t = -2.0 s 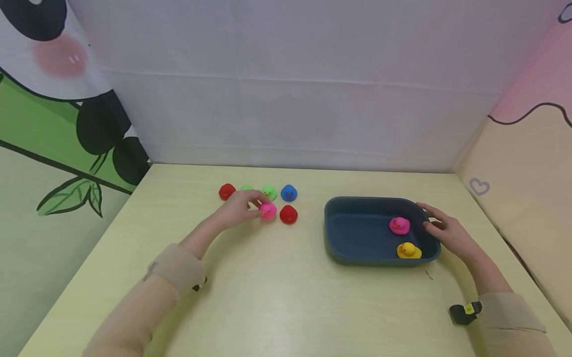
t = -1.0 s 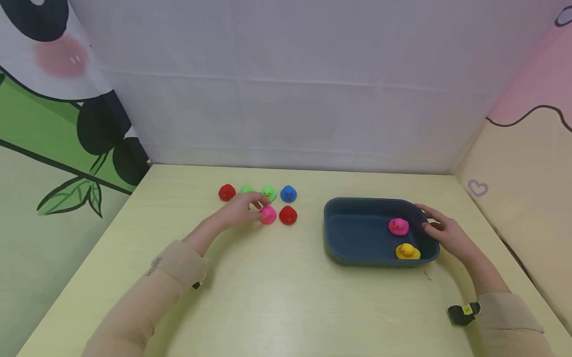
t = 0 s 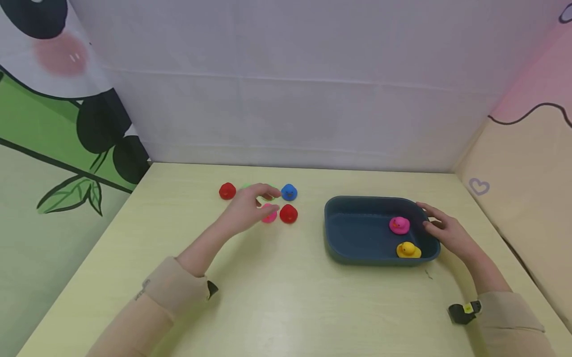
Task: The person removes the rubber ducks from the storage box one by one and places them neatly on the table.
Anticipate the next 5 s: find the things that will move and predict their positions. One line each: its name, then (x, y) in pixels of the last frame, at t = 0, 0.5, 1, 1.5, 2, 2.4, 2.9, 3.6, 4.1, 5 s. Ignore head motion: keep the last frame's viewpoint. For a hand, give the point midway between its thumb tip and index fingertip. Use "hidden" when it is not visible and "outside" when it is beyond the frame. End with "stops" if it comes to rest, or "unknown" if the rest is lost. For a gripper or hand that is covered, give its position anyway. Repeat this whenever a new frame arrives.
left hand: (272, 201) (294, 207) (323, 212) (350, 217) (371, 226) (384, 235) (396, 243) (400, 248) (399, 249) (395, 246)

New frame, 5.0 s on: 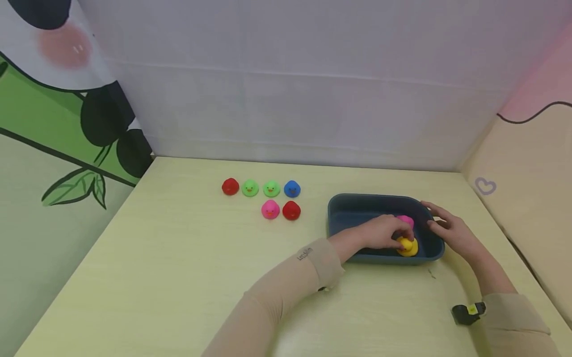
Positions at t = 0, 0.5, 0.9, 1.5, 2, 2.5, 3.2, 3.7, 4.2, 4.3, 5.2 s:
yellow rubber duck: (408, 247) (407, 245) (402, 238) (392, 231) (380, 227) (364, 222) (335, 211) (307, 203) (273, 196) (267, 195) (248, 201)
left hand: (399, 245) (400, 244) (394, 237) (386, 227) (374, 223) (357, 220) (326, 210) (297, 202) (262, 197) (256, 196) (239, 200)

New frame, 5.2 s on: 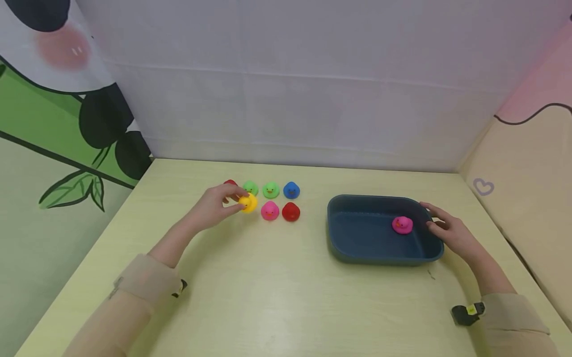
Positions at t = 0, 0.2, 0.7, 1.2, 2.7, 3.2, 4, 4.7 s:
left hand: (239, 201) (238, 203) (241, 207) (240, 208) (283, 199) (316, 196) (355, 205) (381, 208)

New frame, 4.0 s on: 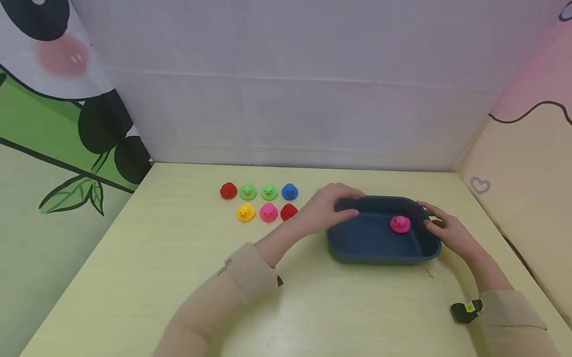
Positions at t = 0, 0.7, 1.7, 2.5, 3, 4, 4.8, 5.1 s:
pink rubber duck: (400, 224) (400, 224) (400, 224) (401, 225) (399, 227) (394, 229) (385, 225) (382, 224)
left hand: (352, 205) (378, 207) (392, 220) (393, 223) (391, 224) (388, 226) (380, 221) (377, 221)

